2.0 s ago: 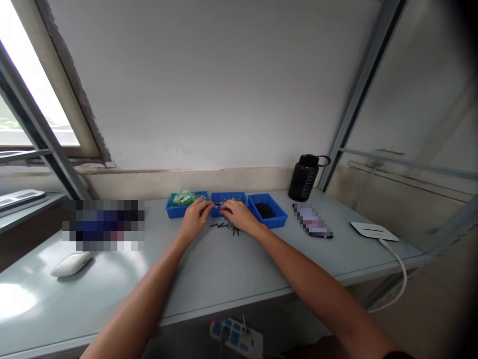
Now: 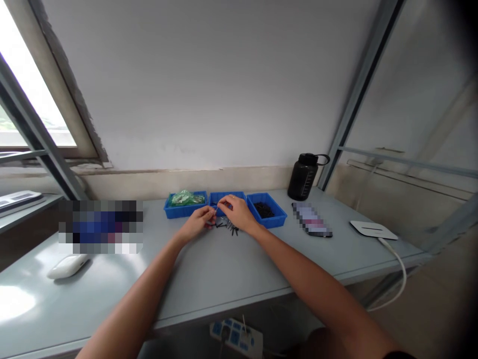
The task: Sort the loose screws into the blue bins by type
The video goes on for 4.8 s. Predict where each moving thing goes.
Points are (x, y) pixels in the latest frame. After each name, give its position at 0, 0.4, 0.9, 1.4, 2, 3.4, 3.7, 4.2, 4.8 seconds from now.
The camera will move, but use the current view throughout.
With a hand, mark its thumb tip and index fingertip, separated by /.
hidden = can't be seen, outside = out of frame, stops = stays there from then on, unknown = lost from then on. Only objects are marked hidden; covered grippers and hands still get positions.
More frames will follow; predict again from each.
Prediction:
right hand: (220, 203)/(219, 205) (222, 203)/(221, 204) (217, 212)/(217, 214) (220, 211)/(217, 210) (223, 213)/(217, 210) (221, 212)/(216, 212) (220, 209)/(216, 208) (222, 214)/(219, 214) (220, 215)/(218, 216)

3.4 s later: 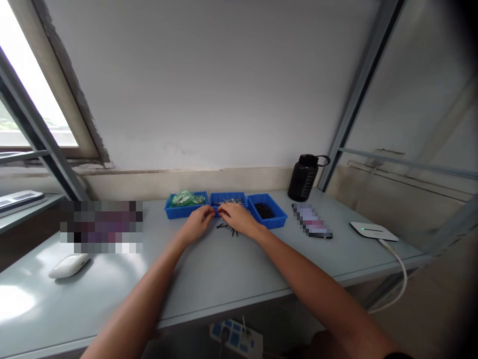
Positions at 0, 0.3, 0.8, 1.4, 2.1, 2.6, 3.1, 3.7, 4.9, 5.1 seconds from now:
left hand: (214, 214)/(216, 215) (215, 213)/(216, 214) (216, 214)/(217, 217) (215, 212)/(217, 214) (217, 215)/(219, 218) (216, 211)/(218, 213) (217, 216)/(218, 218) (216, 212)/(217, 214) (216, 213)/(219, 213) (220, 226)/(219, 223)
right hand: (221, 213)/(217, 213) (221, 210)/(217, 209) (222, 215)/(220, 215) (221, 217)/(218, 217) (219, 213)/(216, 211) (219, 217)/(218, 218) (221, 213)/(219, 211) (219, 216)/(219, 215) (222, 218)/(220, 219) (245, 197)/(244, 200)

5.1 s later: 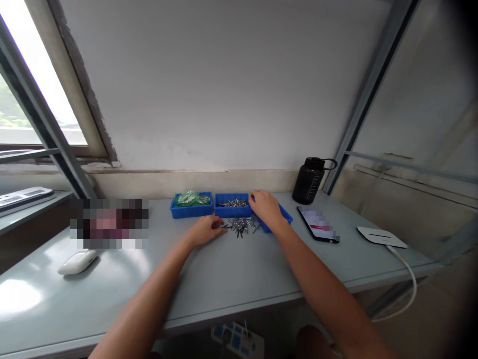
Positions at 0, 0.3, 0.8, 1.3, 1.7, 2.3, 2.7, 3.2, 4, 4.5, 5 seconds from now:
small black screw: (225, 226) (225, 227) (225, 216) (222, 216) (223, 213) (223, 215) (222, 212) (223, 212) (223, 208) stops
left hand: (224, 227)/(224, 224) (220, 229)/(222, 232) (222, 220)/(223, 222) (222, 221)/(223, 221) (220, 217)/(221, 219) (221, 219)/(222, 220) (222, 217)/(225, 219) (222, 213)/(224, 214) stops
right hand: (250, 199)/(249, 202) (238, 207)/(237, 207) (228, 220)/(225, 221) (225, 217)/(222, 219) (227, 214)/(224, 216) (227, 216)/(224, 218) (225, 214)/(221, 215) (225, 219)/(223, 221) (228, 210)/(226, 212) (227, 217)/(225, 218) (229, 213)/(225, 211)

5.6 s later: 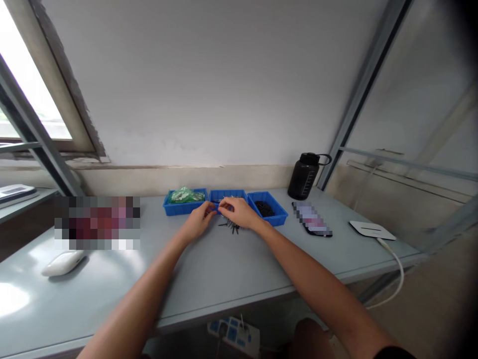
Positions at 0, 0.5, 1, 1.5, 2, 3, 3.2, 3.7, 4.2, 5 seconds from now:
small black screw: hidden (222, 225) (222, 223) (219, 212) stops
left hand: (215, 212)/(217, 210) (218, 223)/(218, 226) (218, 224)/(219, 225) (216, 214)/(218, 218) (215, 213)/(217, 216) (215, 216)/(217, 219) (216, 217)/(218, 219) (216, 214)/(218, 216) (215, 219)/(217, 221) (218, 215)/(218, 212)
right hand: (221, 208)/(219, 209) (236, 194)/(239, 197) (225, 207)/(223, 209) (223, 217)/(221, 217) (223, 215)/(221, 215) (222, 213)/(220, 214) (221, 214)/(218, 214) (223, 218)/(222, 219) (222, 216)/(218, 215) (219, 218)/(220, 219)

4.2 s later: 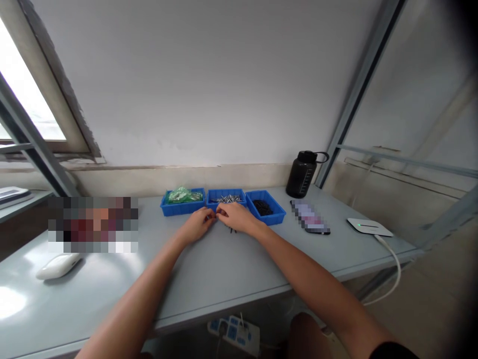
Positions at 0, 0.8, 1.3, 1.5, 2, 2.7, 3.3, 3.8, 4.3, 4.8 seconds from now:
left hand: (213, 218)/(215, 221) (216, 215)/(215, 212) (215, 213)/(216, 214) (214, 215)/(216, 215) (215, 217)/(218, 218) (213, 215)/(217, 214) (214, 217)/(218, 218) (213, 210)/(216, 211) (214, 216)/(217, 218) (213, 212)/(216, 213)

